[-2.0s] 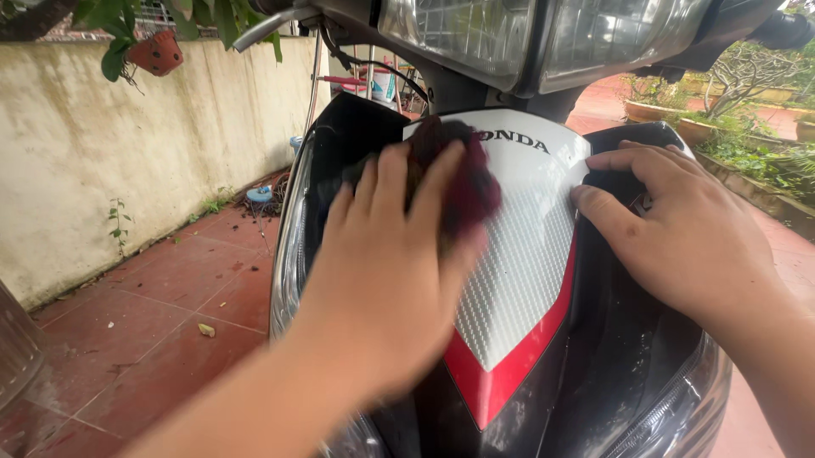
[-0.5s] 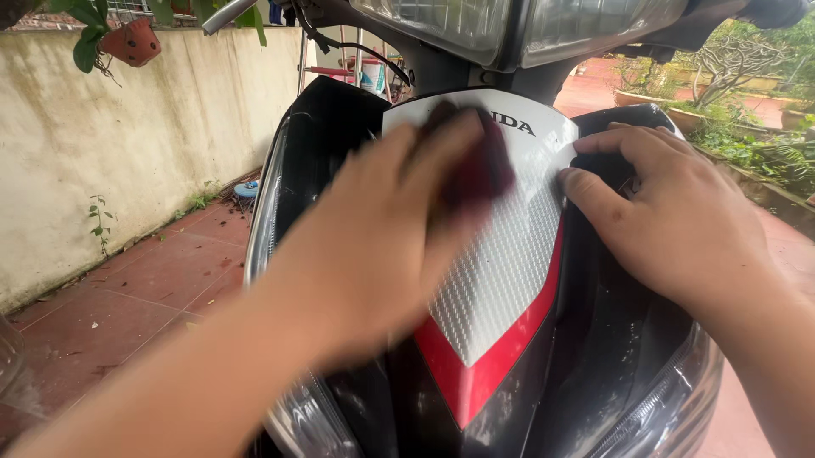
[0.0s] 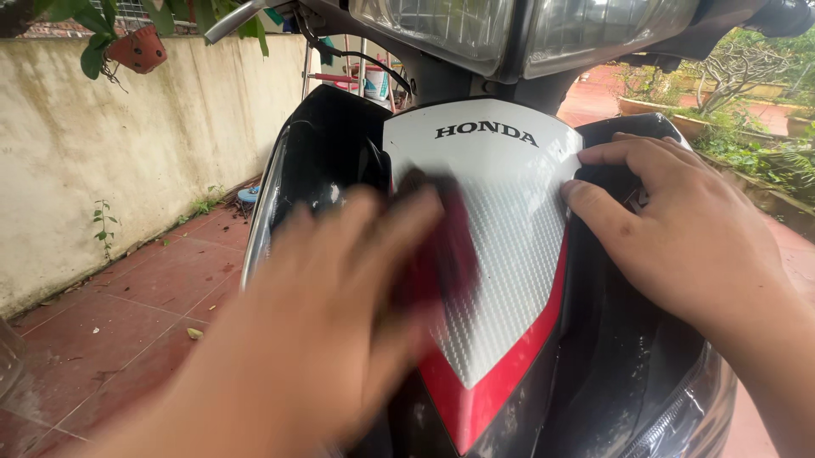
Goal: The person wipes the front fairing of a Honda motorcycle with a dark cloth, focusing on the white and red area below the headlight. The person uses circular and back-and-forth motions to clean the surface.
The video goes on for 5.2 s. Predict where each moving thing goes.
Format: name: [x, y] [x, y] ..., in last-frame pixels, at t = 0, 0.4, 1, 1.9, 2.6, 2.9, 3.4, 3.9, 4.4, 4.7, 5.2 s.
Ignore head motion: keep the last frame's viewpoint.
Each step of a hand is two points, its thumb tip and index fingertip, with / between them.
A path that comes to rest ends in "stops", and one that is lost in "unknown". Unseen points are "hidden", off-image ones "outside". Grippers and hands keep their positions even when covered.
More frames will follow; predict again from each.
dark red patterned cloth: [436, 244] [416, 306] [351, 300] [398, 176] [431, 102] [457, 284] [465, 219] [476, 139] [463, 98] [514, 331] [507, 306]
left hand: [446, 323]/[432, 203] [363, 367]/[415, 261] [364, 398]/[378, 275] [393, 222]/[419, 153] [451, 139]/[421, 106] [471, 355]/[445, 214] [480, 280]/[445, 175] [492, 187]/[443, 122] [485, 133]/[444, 99] [542, 409]/[491, 258] [517, 366]/[468, 229]

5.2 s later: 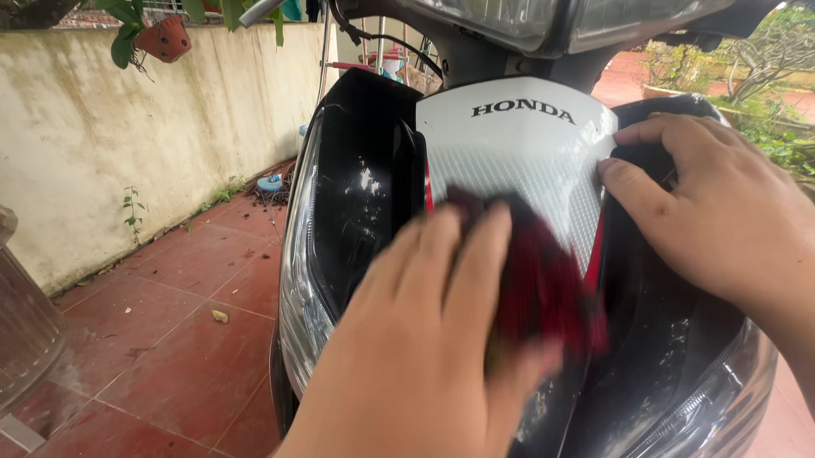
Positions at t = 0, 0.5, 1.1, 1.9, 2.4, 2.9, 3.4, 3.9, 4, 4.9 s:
dark red patterned cloth: [535, 277] [523, 125] [507, 112] [524, 294] [510, 190] [494, 86] [504, 88] [651, 114] [747, 77] [559, 312]
left hand: [543, 334]/[499, 204] [541, 165]/[483, 100] [526, 153]/[486, 117] [546, 360]/[495, 222] [533, 232]/[478, 144] [518, 122]/[480, 96] [524, 120]/[484, 95] [636, 15]/[679, 92] outside/[786, 93] [476, 194]/[458, 127]
right hand: [611, 175]/[624, 149] [614, 178]/[625, 152] [615, 176]/[625, 152] [614, 178]/[623, 153] [613, 181]/[625, 155] [615, 180]/[626, 157] [616, 181]/[628, 155] [674, 98]/[595, 67] [724, 88]/[694, 19] [513, 364]/[530, 287]

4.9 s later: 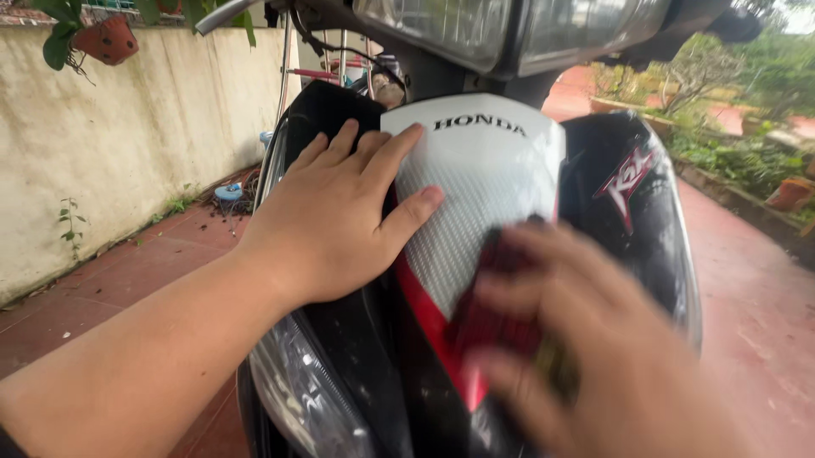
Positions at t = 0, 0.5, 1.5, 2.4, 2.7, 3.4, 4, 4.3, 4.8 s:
dark red patterned cloth: [512, 309] [507, 300] [510, 249] [536, 102] [477, 317] [536, 153] [540, 127] [493, 243] [481, 239]
right hand: [472, 361]/[486, 287] [483, 334]/[481, 265] [492, 260]/[503, 213] [514, 116]/[544, 119] [451, 340]/[479, 258] [530, 160]/[556, 160] [508, 137]/[557, 136] [464, 274]/[516, 188] [453, 272]/[498, 191]

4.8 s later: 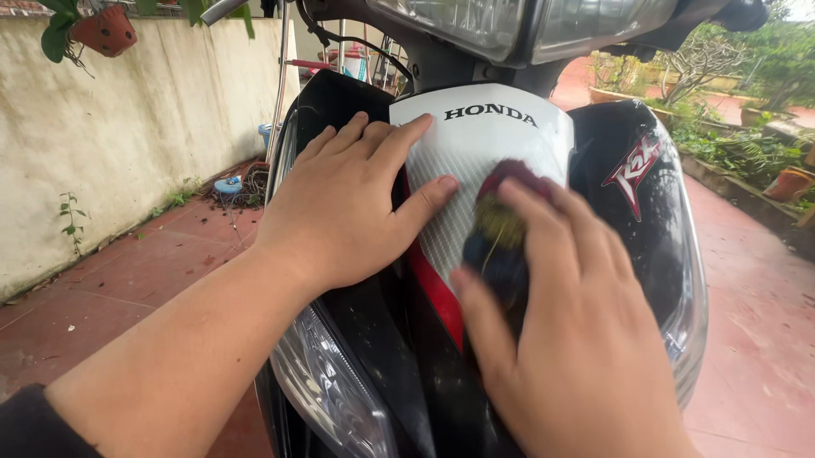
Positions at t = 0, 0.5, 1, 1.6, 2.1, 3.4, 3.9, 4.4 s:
dark red patterned cloth: [502, 229] [510, 205] [527, 147] [529, 164] [539, 123] [418, 405] [429, 428] [403, 419]
right hand: [474, 261]/[518, 181] [480, 240]/[522, 172] [489, 175]/[547, 137] [493, 182]/[550, 147] [504, 139]/[554, 128] [363, 435]/[383, 391] [359, 457]/[377, 448] [368, 436]/[368, 427]

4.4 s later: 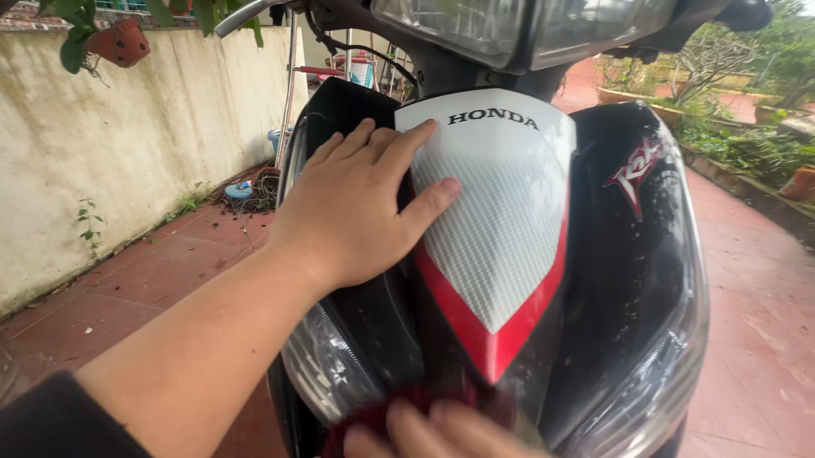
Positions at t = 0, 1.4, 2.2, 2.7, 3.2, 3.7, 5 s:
dark red patterned cloth: [414, 413] [540, 145] [599, 168] [624, 144] [653, 152] [637, 195] [556, 113]
right hand: [380, 429]/[380, 421] [513, 176]/[558, 151] [583, 190]/[583, 157] [607, 158]/[613, 132] [619, 163]/[642, 150] [614, 199]/[616, 161] [545, 126]/[577, 108]

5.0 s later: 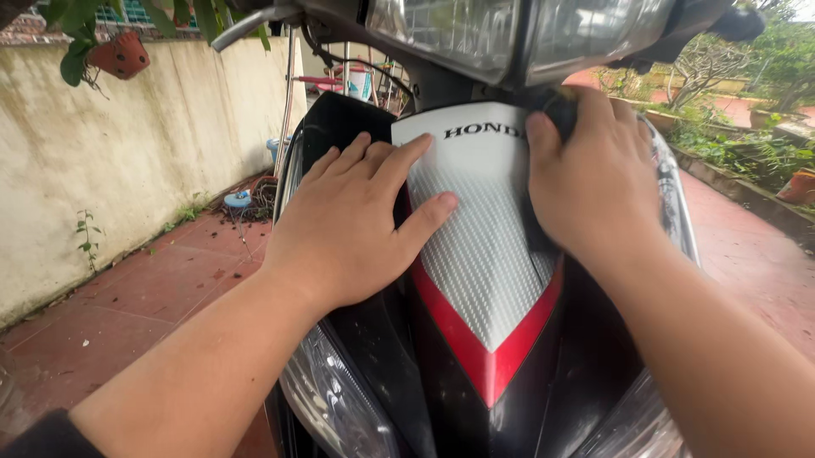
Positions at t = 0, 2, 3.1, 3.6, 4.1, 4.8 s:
dark red patterned cloth: [553, 122] [470, 317] [442, 330] [541, 190] [542, 164] [503, 238]
right hand: [542, 135]/[574, 116] [466, 343]/[461, 287] [441, 385]/[429, 330] [514, 248]/[562, 170] [524, 180]/[589, 120] [508, 272]/[524, 198]

